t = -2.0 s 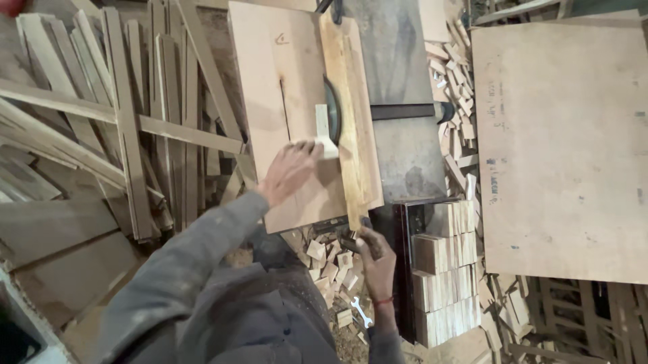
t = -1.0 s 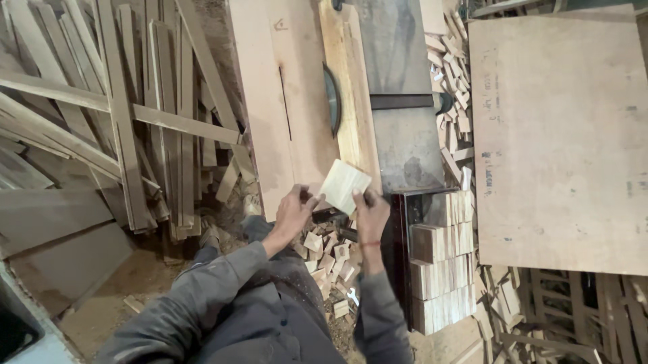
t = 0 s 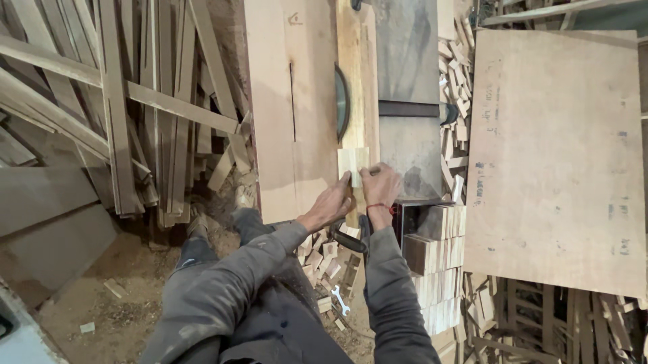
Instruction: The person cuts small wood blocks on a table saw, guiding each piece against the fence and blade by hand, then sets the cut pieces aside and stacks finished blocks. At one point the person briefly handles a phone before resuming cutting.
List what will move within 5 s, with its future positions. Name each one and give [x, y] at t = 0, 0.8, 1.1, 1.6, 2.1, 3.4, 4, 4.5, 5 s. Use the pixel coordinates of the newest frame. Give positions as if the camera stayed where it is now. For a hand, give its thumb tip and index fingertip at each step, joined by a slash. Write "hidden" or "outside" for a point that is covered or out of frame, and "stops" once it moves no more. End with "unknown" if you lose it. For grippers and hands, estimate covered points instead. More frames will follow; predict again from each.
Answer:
pale square wood block: [353, 165] [353, 145] [353, 141] [353, 133] [353, 123] [355, 102] [388, 91] [330, 225] [321, 78]
left hand: [350, 197]/[347, 166] [355, 186]/[353, 156] [362, 187]/[354, 153] [361, 181]/[353, 148] [361, 174]/[352, 139] [361, 164]/[360, 135] [311, 198]/[317, 174] [327, 226]/[328, 209] [319, 72]/[311, 57]
right hand: [360, 169]/[369, 172] [363, 147]/[368, 149] [362, 143]/[369, 145] [363, 133]/[369, 136] [363, 125]/[369, 127] [361, 102]/[369, 107] [396, 98]/[406, 100] [346, 224]/[345, 218] [363, 236]/[366, 222]

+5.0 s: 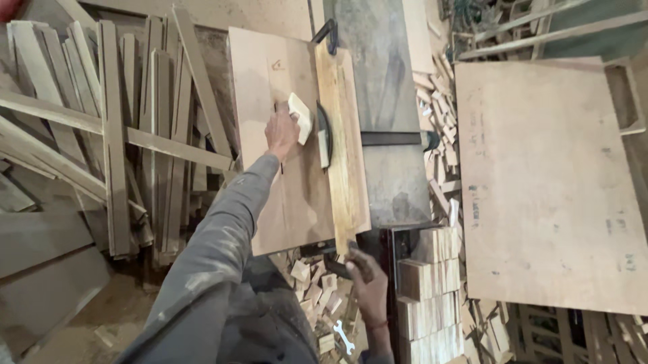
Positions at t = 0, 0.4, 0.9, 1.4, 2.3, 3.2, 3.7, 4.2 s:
pale square wood block: [300, 117] [314, 263] [328, 236] [340, 200] [340, 190] [338, 170] [339, 162] [339, 159]
left hand: [297, 112]/[289, 99] [314, 244]/[318, 235] [316, 236]/[311, 224] [340, 231]/[335, 204] [350, 229]/[337, 194] [352, 216]/[340, 180] [362, 200]/[346, 175] [364, 197]/[348, 166]
right hand: [349, 266]/[351, 251] [359, 271]/[362, 258] [341, 241]/[347, 234] [347, 202]/[355, 195] [345, 195]/[354, 196] [347, 170]/[354, 168] [347, 163]/[354, 160] [347, 160]/[355, 158]

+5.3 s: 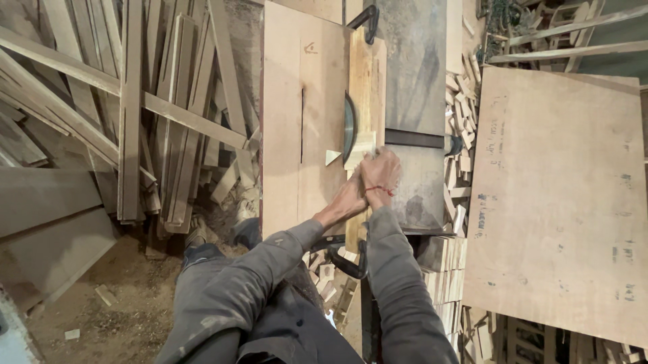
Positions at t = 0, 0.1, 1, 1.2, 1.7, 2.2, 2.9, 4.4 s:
pale square wood block: [361, 149] [361, 148] [354, 215] [339, 220] [336, 243] [349, 222] [357, 194] [358, 160]
left hand: [377, 191]/[366, 155] [378, 190]/[366, 154] [345, 218]/[341, 190] [326, 224]/[322, 216] [329, 241]/[333, 228] [319, 242]/[313, 232] [359, 230]/[356, 205] [377, 201]/[363, 164]
right hand: [367, 153]/[376, 151] [368, 152]/[375, 152] [374, 220]/[376, 206] [356, 251]/[362, 235] [332, 289]/[329, 287] [358, 234]/[363, 228] [364, 200]/[371, 202] [366, 163]/[374, 163]

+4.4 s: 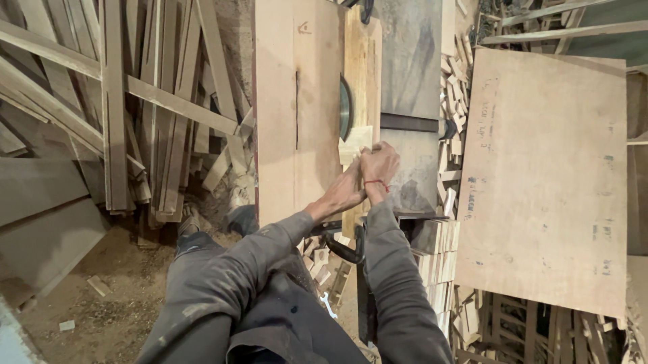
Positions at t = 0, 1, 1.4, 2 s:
pale square wood block: [355, 145] [358, 136] [358, 134] [360, 124]
left hand: [375, 185]/[361, 149] [373, 179]/[363, 141] [375, 178]/[366, 142] [373, 165]/[370, 125]
right hand: [363, 147]/[371, 148] [366, 140]/[371, 142] [366, 138]/[371, 140] [365, 128]/[373, 128]

